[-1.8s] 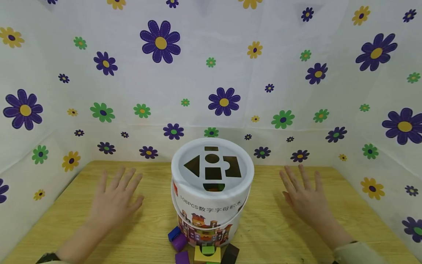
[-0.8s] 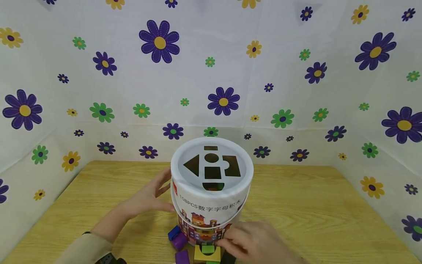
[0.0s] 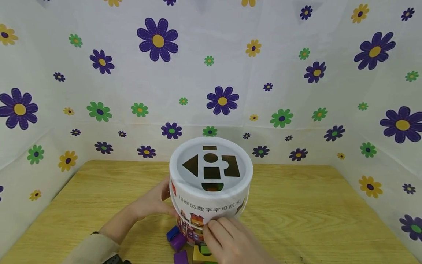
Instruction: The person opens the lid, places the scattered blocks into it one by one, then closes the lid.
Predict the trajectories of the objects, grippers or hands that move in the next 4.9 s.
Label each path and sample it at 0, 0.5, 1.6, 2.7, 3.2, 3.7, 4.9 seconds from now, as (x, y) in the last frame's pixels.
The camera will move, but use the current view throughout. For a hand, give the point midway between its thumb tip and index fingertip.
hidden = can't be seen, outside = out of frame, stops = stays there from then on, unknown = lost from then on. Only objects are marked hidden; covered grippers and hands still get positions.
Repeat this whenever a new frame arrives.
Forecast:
white printed toy bucket: (210, 208) (213, 208) (214, 207) (182, 188) (121, 187) (89, 196) (84, 198)
white lid with shape holes: (211, 164) (215, 164) (216, 163) (183, 148) (118, 149) (83, 156) (78, 159)
left hand: (185, 188) (190, 189) (189, 190) (159, 177) (99, 182) (67, 192) (65, 193)
right hand: (204, 232) (223, 213) (227, 128) (197, 110) (131, 110) (97, 120) (126, 133)

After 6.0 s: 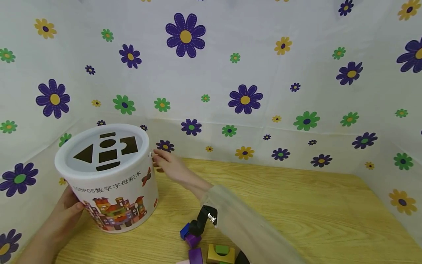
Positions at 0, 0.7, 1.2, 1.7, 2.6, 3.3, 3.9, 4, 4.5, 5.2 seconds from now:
white lid with shape holes: (104, 150) (103, 149) (103, 149) (103, 149) (103, 149) (116, 109) (183, 116) (194, 120) (238, 146) (268, 168)
left hand: (92, 181) (90, 182) (91, 181) (77, 171) (85, 163) (82, 161) stops
right hand: (158, 152) (156, 148) (133, 162) (131, 164) (131, 159) (152, 132) (217, 132) (227, 136) (269, 156) (296, 178)

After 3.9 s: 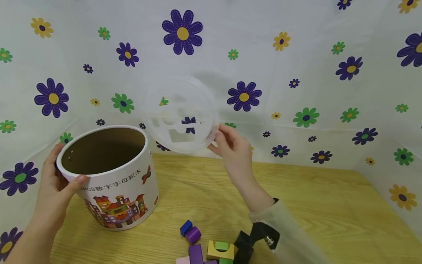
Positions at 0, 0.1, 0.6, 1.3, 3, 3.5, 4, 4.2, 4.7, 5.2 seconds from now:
white lid with shape holes: (181, 114) (192, 118) (237, 143) (266, 165) hidden hidden (313, 217) stops
right hand: (215, 129) (225, 134) (268, 154) (295, 175) unknown

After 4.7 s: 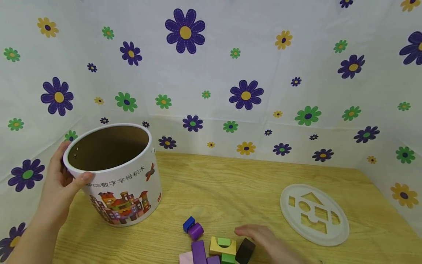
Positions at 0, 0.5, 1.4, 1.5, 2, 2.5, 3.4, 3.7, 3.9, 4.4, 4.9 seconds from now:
orange block with letter R: hidden hidden (230, 260) (230, 260) (229, 257) (224, 257) (224, 238) (220, 224) (216, 216) (198, 189) (173, 175)
right hand: (239, 239) (224, 254) (227, 257) (227, 257) (224, 254) (224, 256) (224, 237) (222, 222) (218, 213) (201, 185) (178, 169)

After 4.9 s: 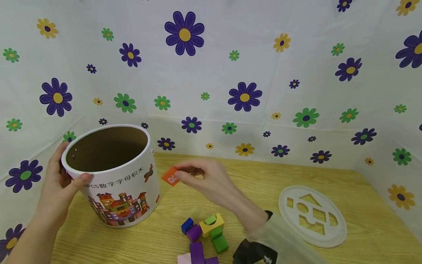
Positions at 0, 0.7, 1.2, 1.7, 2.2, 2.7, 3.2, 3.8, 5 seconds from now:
orange block with letter R: (171, 176) (131, 149) (122, 151) (125, 159) hidden hidden hidden hidden hidden
right hand: (177, 170) (140, 148) (128, 150) (130, 155) (146, 174) (182, 208) (199, 228) (195, 230) (203, 261)

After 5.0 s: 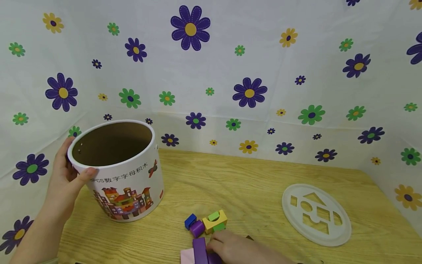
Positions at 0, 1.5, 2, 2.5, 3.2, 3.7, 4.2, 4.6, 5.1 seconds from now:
purple rectangular block: (214, 259) (194, 215) (171, 182) (152, 157) (136, 138) hidden hidden hidden hidden
right hand: (207, 257) (194, 211) (172, 182) (154, 156) (138, 138) (138, 140) (150, 159) (165, 207) (190, 260)

